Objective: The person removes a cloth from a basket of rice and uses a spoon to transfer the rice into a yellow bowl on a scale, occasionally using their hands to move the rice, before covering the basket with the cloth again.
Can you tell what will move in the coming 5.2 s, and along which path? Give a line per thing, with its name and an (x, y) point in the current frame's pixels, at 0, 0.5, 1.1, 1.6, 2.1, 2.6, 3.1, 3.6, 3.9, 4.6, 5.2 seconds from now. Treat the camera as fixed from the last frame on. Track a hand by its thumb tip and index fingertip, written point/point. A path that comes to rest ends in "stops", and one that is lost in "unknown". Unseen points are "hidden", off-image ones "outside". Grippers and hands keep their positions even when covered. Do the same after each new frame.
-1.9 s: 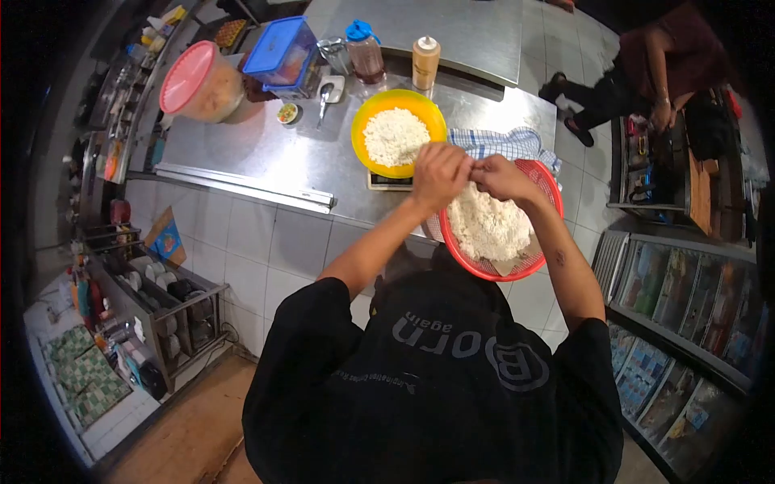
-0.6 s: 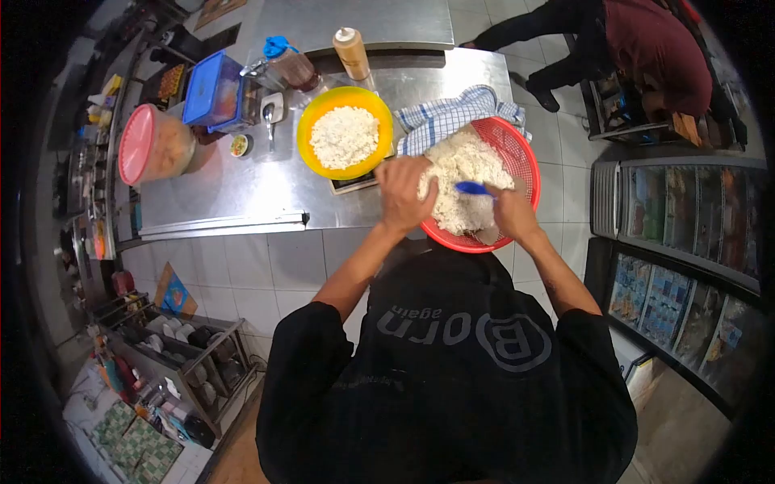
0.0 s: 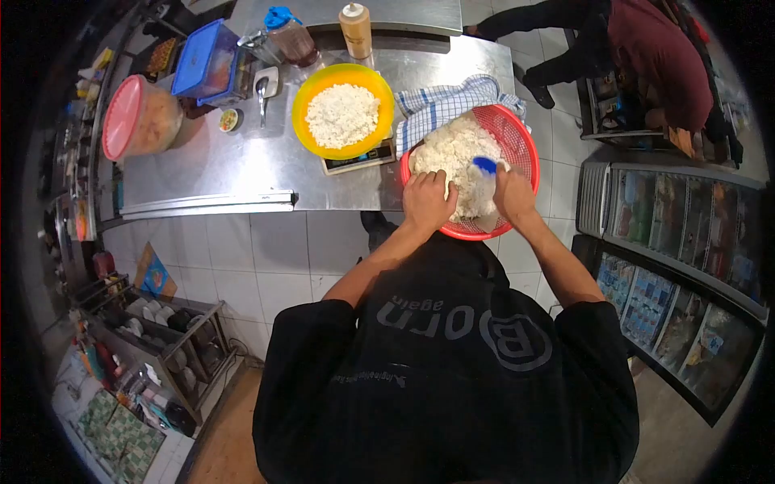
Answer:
blue plastic rice spoon: (492, 168) (484, 184) (486, 193) (473, 190) (454, 163) (426, 126) (360, 84) (473, 100) (500, 146) (502, 146) (493, 173)
left hand: (454, 180)/(444, 181) (449, 179)/(442, 180) (450, 180)/(443, 179) (445, 182)/(444, 176) (496, 178)/(491, 171) (417, 116)/(410, 119) (324, 86)/(315, 70) (380, 112)/(380, 99) (376, 101)/(372, 92) (336, 82)/(333, 76) (316, 94)/(301, 75)
right hand: (504, 176)/(505, 168) (495, 191)/(495, 183) (495, 199)/(491, 194) (476, 194)/(470, 192) (493, 183)/(489, 188) (419, 124)/(425, 135) (376, 98)/(358, 66) (486, 125)/(481, 87) (511, 168)/(511, 137) (518, 163)/(510, 147) (503, 173)/(506, 168)

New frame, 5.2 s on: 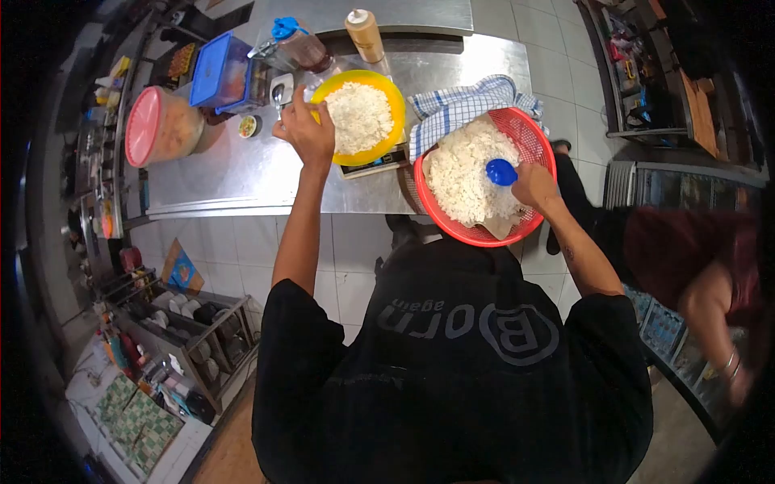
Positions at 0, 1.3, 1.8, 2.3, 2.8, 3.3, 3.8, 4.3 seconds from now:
blue plastic rice spoon: (510, 177) (502, 189) (453, 147) (359, 99) (493, 151) (478, 181) (495, 175) (476, 173)
left hand: (327, 103)/(311, 86) (488, 178)/(486, 163) (434, 129)/(432, 133) (327, 101)/(316, 87) (345, 118)/(328, 107) (340, 103)/(315, 99) (404, 166)/(390, 153) (421, 163)/(409, 149)
right hand: (520, 177)/(523, 172) (509, 185)/(500, 187) (450, 131)/(463, 149) (383, 111)/(363, 87) (510, 157)/(494, 129) (482, 193)/(477, 176) (498, 185)/(497, 182) (482, 180)/(473, 168)

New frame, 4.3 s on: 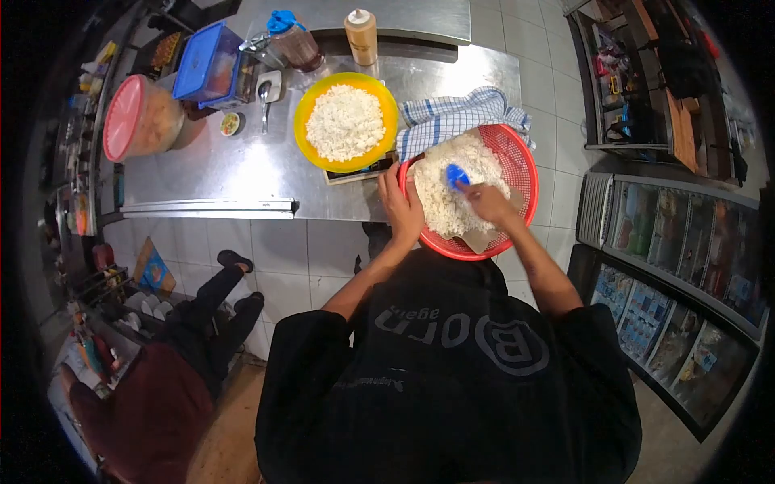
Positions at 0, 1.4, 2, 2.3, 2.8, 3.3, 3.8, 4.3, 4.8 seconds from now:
blue plastic rice spoon: (463, 184) (447, 180) (454, 186) (457, 199) (465, 171) (461, 189) (462, 195) (471, 194) (459, 165)
left hand: (411, 173)/(399, 159) (415, 174)/(405, 158) (414, 175)/(403, 159) (413, 175)/(401, 160) (412, 168)/(400, 151) (412, 167)/(400, 151) (411, 167)/(399, 151) (412, 171)/(389, 154) (444, 157)/(440, 142)
right hand: (468, 192)/(459, 179) (457, 189)/(445, 178) (467, 195)/(461, 190) (470, 208)/(457, 199) (481, 171)/(465, 155) (468, 187)/(466, 183) (470, 195)/(465, 189) (479, 194)/(473, 187) (464, 163)/(459, 158)

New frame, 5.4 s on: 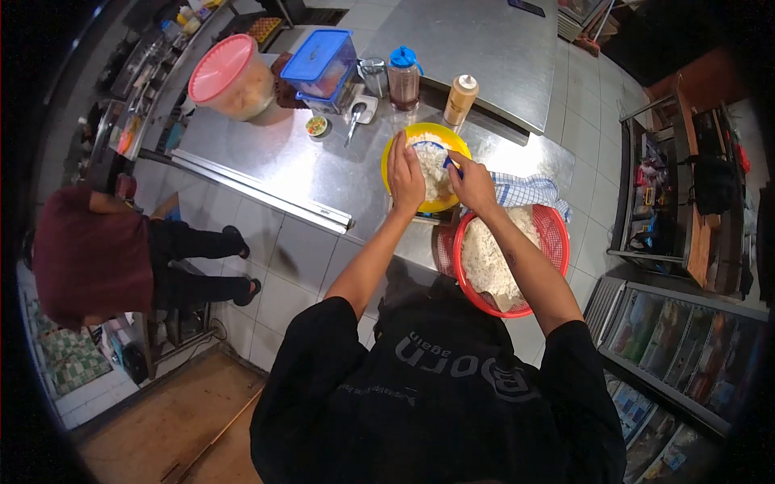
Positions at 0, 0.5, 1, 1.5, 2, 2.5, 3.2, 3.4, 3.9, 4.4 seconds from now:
blue plastic rice spoon: (446, 159) (445, 152) (518, 225) (504, 255) (502, 258) (499, 262) (514, 259) (503, 272) (501, 277) (516, 267)
left hand: (411, 145)/(404, 129) (419, 152)/(402, 134) (406, 171)/(404, 163) (419, 218)/(411, 203) (461, 259)/(456, 254) stops
right hand: (450, 164)/(452, 152) (452, 159)/(449, 139) (527, 228)/(528, 216) (511, 257)/(510, 248) (504, 260)/(508, 257) (502, 264)/(502, 253) (517, 260)/(519, 253) (506, 273)/(508, 268) (509, 278)/(511, 276) (518, 270)/(519, 265)

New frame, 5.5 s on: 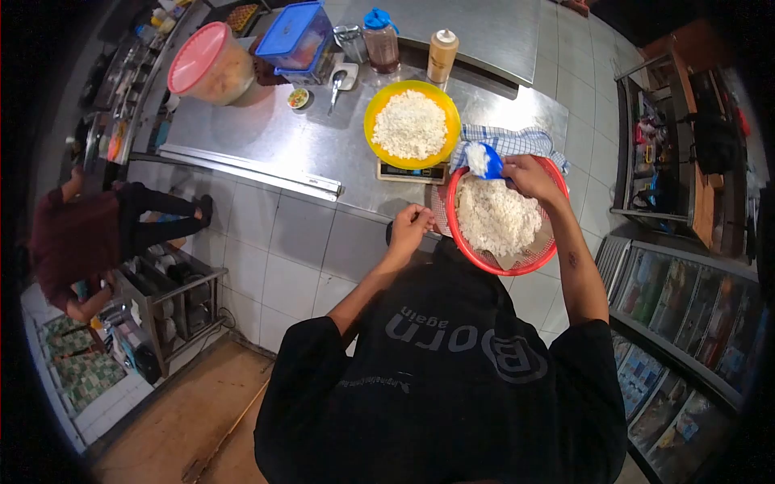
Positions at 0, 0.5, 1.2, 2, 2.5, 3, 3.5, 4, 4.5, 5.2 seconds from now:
blue plastic rice spoon: (496, 167) (437, 119) (522, 205) (509, 194) (474, 165) (443, 148) (510, 203) (506, 193) (448, 152) (450, 156)
left hand: (429, 207)/(433, 211) (421, 212)/(424, 210) (427, 213)/(428, 212) (461, 224)/(455, 211) (411, 149)/(399, 129) (429, 126)/(429, 106) (358, 156)/(352, 148) (378, 166)/(371, 162) (394, 147)/(383, 123) (397, 126)/(392, 112)
right hand: (503, 168)/(497, 172) (453, 129)/(449, 115) (529, 208)/(528, 196) (517, 200)/(516, 189) (477, 174)/(477, 156) (440, 145)/(434, 141) (526, 215)/(512, 202) (512, 203)/(509, 187) (450, 160)/(454, 146) (459, 160)/(450, 150)

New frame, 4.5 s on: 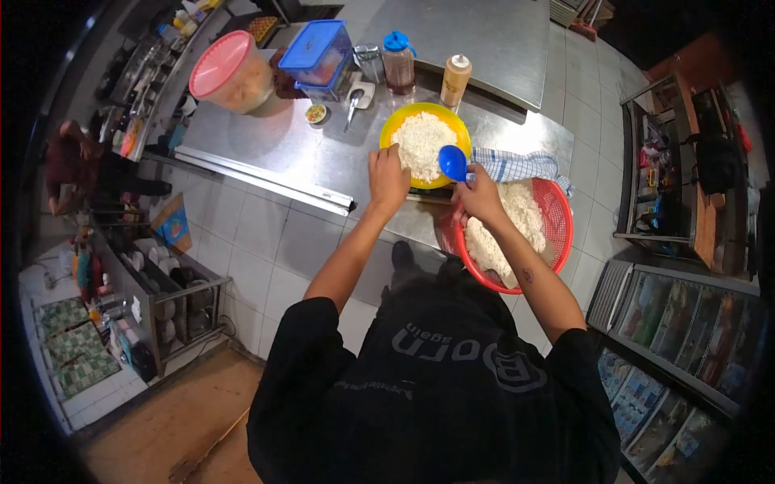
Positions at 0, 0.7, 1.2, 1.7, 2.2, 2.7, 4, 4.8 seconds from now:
blue plastic rice spoon: (459, 173) (460, 177) (544, 241) (521, 244) (473, 195) (441, 168) (529, 244) (592, 186)
left hand: (407, 166)/(398, 142) (413, 145)/(408, 132) (383, 197)/(380, 195) (389, 204)/(388, 199) (407, 177)/(397, 159) (433, 159)/(430, 142) (383, 192)/(381, 186) (489, 165)/(485, 156)
right hand: (460, 181)/(465, 167) (469, 180)/(461, 171) (550, 252)/(554, 233) (527, 255)/(527, 239) (481, 209)/(482, 185) (441, 183)/(449, 175) (535, 255)/(539, 237) (587, 195)/(583, 199)

